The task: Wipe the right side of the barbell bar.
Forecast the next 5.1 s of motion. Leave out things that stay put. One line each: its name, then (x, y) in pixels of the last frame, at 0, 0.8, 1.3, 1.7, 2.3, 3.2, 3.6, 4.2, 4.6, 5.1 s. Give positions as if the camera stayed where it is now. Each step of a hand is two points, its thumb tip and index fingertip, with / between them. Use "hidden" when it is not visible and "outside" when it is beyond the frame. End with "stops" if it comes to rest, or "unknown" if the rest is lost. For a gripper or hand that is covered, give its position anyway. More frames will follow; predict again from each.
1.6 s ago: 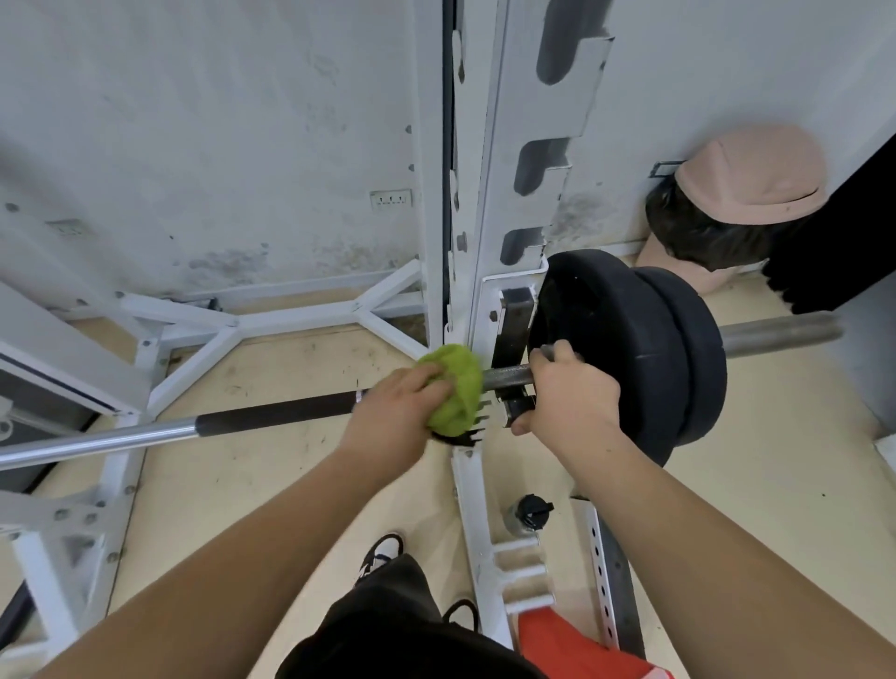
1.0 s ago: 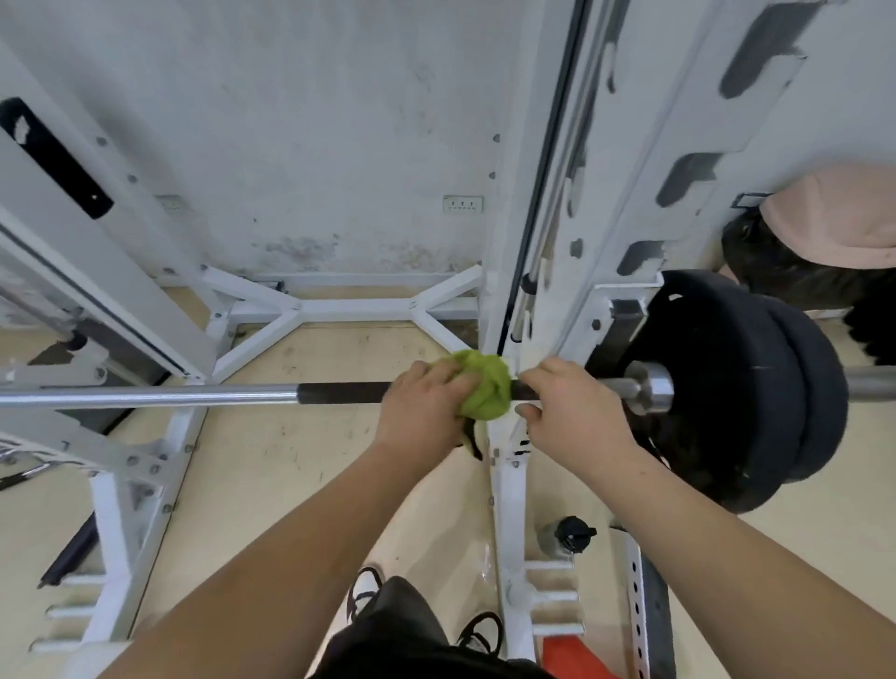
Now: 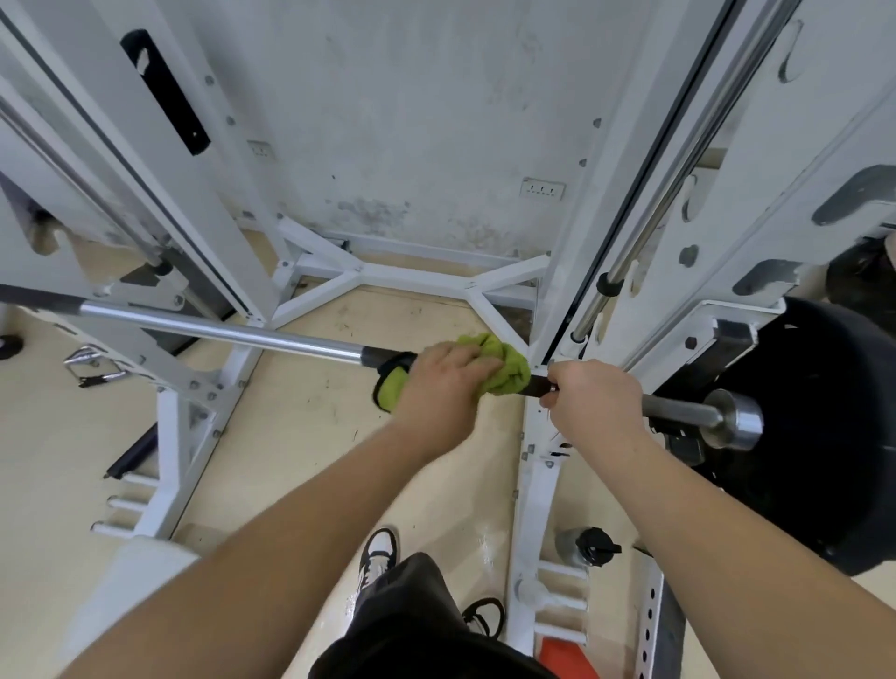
green towel with black trim: (476, 364) (414, 356) (415, 371) (430, 395) (401, 376) (532, 367) (389, 434) (456, 410) (578, 452) (644, 431)
left hand: (448, 392)/(473, 365) (420, 394)/(449, 366) (393, 354)/(416, 333) (408, 347)/(426, 321) (399, 369)/(410, 353) (526, 414)/(561, 375) (385, 412)/(375, 400) (421, 403)/(417, 380) (534, 402)/(533, 380) (608, 423)/(634, 398)
right hand: (555, 383)/(556, 385) (560, 386)/(557, 391) (557, 385)/(556, 390) (550, 386)/(554, 391) (513, 376)/(515, 385) (589, 412)/(580, 403) (532, 403)/(535, 384) (567, 423)/(549, 391) (630, 443)/(636, 417) (668, 444)/(664, 445)

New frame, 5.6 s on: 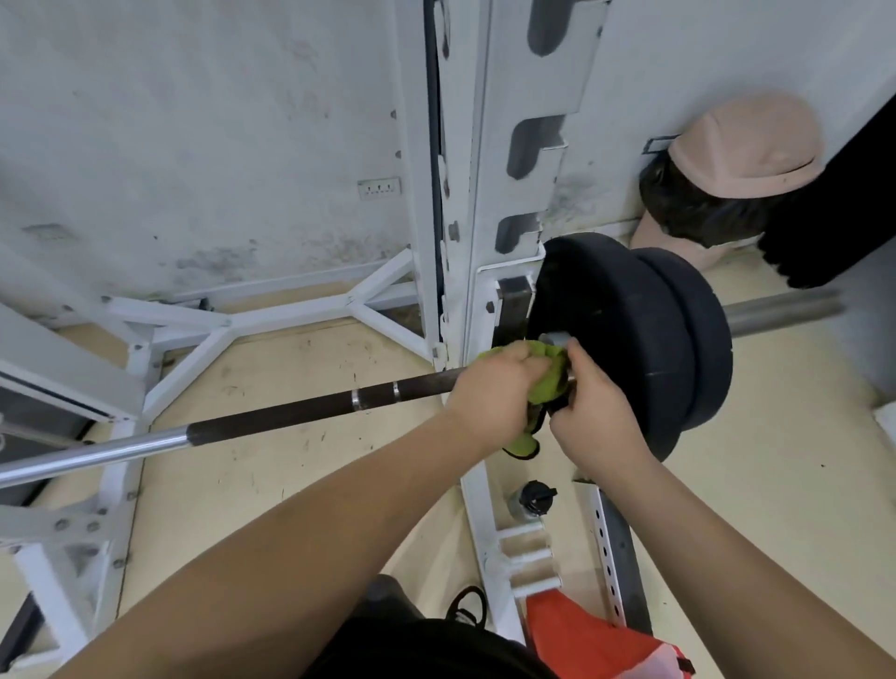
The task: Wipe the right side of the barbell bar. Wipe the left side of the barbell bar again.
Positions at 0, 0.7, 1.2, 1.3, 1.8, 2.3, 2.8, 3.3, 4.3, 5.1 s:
green towel with black trim: (543, 385) (291, 494) (28, 512) outside outside outside outside outside outside outside
left hand: (508, 409)/(539, 371) (247, 473)/(255, 440) outside outside outside outside outside outside outside outside
right hand: (567, 413)/(553, 339) (317, 408)/(298, 380) (72, 432)/(76, 409) (5, 430)/(18, 412) outside outside outside outside outside outside

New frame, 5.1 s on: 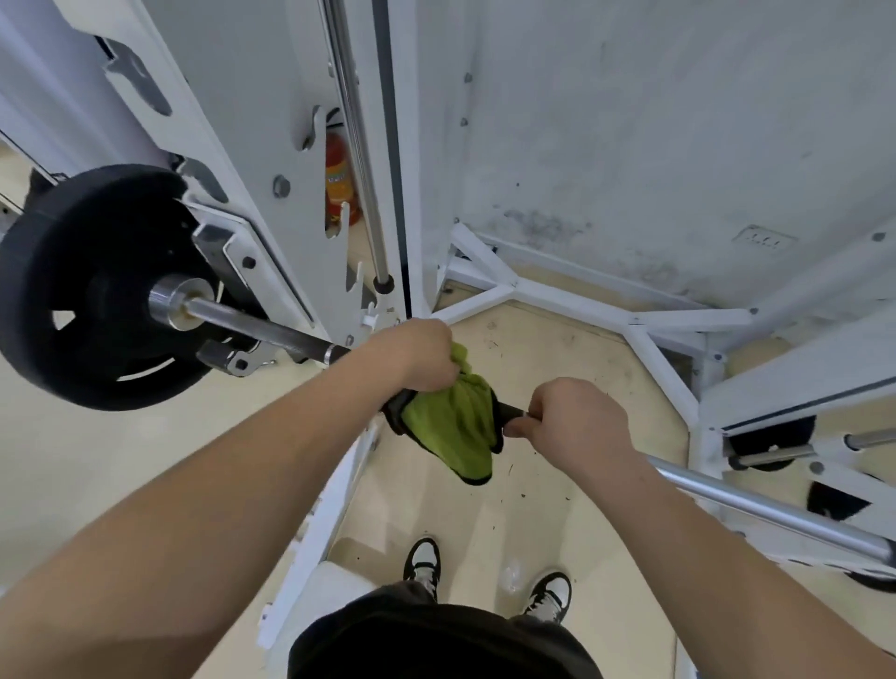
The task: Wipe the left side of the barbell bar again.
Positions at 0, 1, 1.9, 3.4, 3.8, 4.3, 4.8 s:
green towel with black trim: (451, 416) (457, 438) (509, 466) (446, 436) (382, 410) (301, 348) (302, 362)
left hand: (452, 366)/(438, 362) (434, 412)/(434, 406) (471, 427)/(475, 417) (418, 419)/(422, 404) (398, 398)/(398, 393) (358, 383)/(356, 329) (382, 385)/(381, 361)
right hand: (509, 423)/(538, 430) (464, 407)/(474, 409) (536, 413)/(514, 406) (489, 405)/(500, 416) (491, 405)/(500, 416) (406, 386)/(418, 388) (412, 379)/(412, 383)

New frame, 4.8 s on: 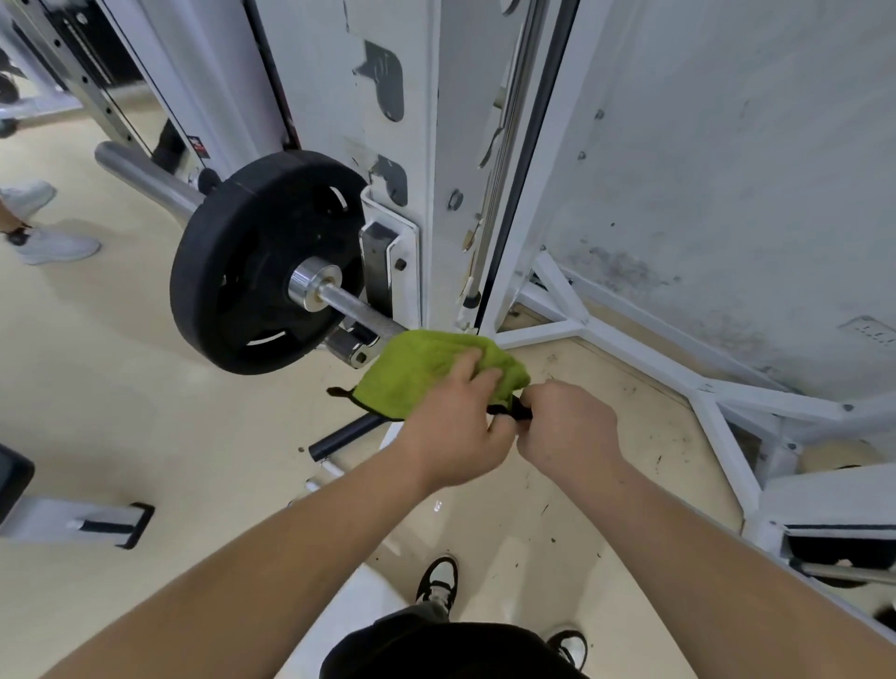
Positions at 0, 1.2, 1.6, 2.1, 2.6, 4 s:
green towel with black trim: (427, 371) (479, 418) (463, 407) (367, 340) (350, 355) (424, 386)
left hand: (505, 413)/(500, 387) (457, 389)/(471, 373) (437, 405)/(453, 385) (335, 292)/(336, 275) (338, 292)/(336, 282) (435, 373)/(445, 368)
right hand: (527, 412)/(525, 415) (525, 415)/(522, 412) (515, 411)/(529, 422) (452, 364)/(455, 374) (450, 364)/(448, 366) (461, 371)/(461, 379)

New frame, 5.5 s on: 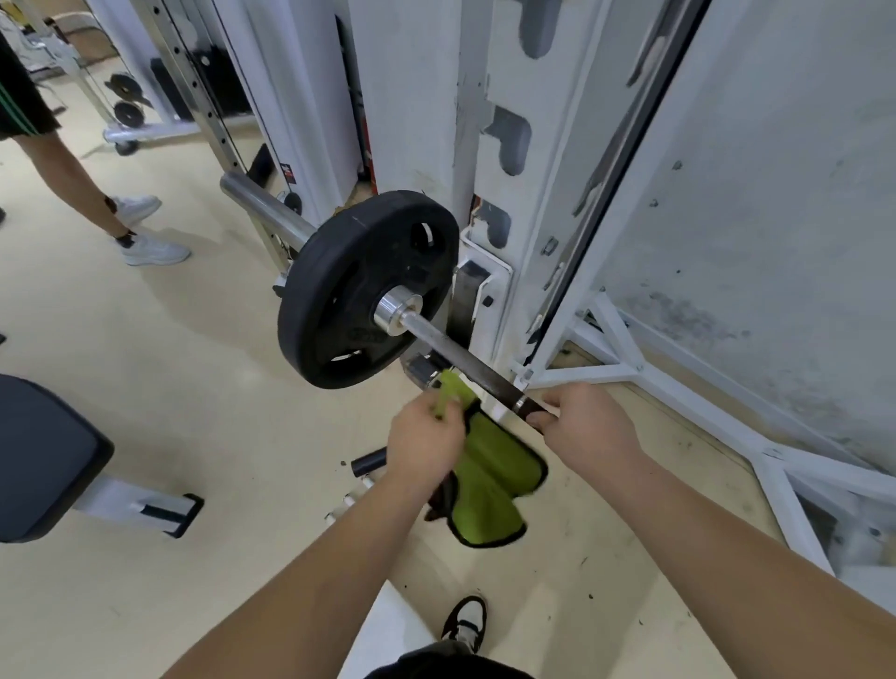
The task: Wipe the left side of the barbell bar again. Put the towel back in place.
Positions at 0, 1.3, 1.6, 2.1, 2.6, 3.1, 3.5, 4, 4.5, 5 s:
green towel with black trim: (483, 465) (634, 521) outside outside outside outside outside (414, 638) (416, 635) (373, 663)
left hand: (459, 398)/(468, 413) (622, 518)/(631, 477) (692, 660)/(719, 624) outside outside (416, 651)/(430, 668) (395, 659)/outside (386, 591)/(376, 616) (389, 577)/(392, 576) (340, 624)/(336, 625)
right hand: (540, 414)/(546, 421) (731, 560)/(712, 539) outside outside outside outside outside (435, 662)/(453, 662) (460, 643)/(468, 648) outside

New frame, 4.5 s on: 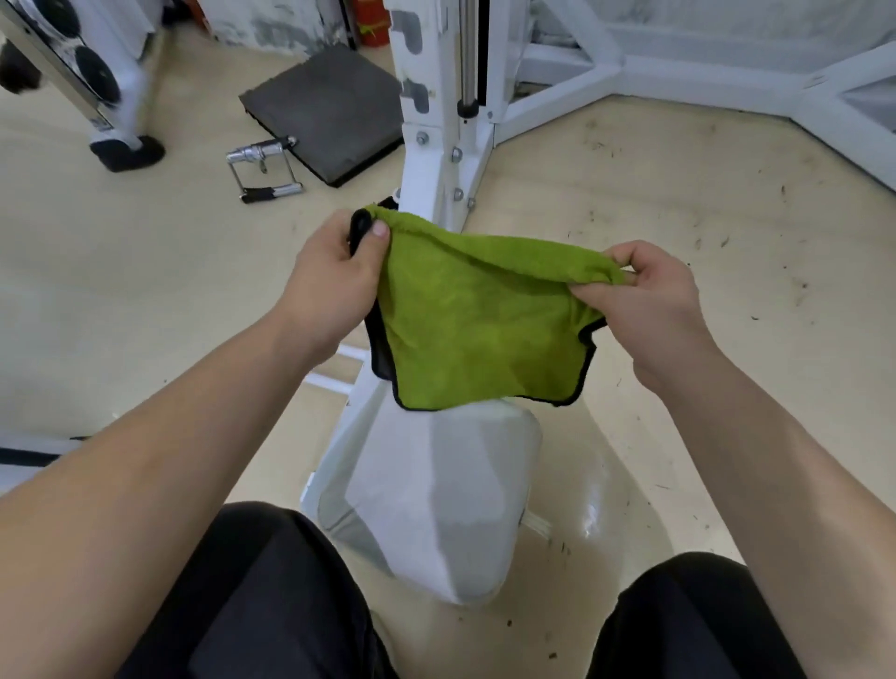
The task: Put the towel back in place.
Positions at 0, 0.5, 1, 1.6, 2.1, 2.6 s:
green towel with black trim: (483, 315) (425, 425) (422, 475) (445, 458) (450, 457) (439, 451)
left hand: (380, 219)/(389, 235) (336, 396)/(329, 403) (363, 420)/(353, 434) (391, 427)/(358, 444) (389, 424)/(369, 422) (413, 403)/(395, 397)
right hand: (572, 286)/(592, 277) (495, 478)/(504, 467) (485, 496)/(478, 496) (509, 441)/(533, 425) (504, 435)/(523, 430) (497, 401)/(502, 415)

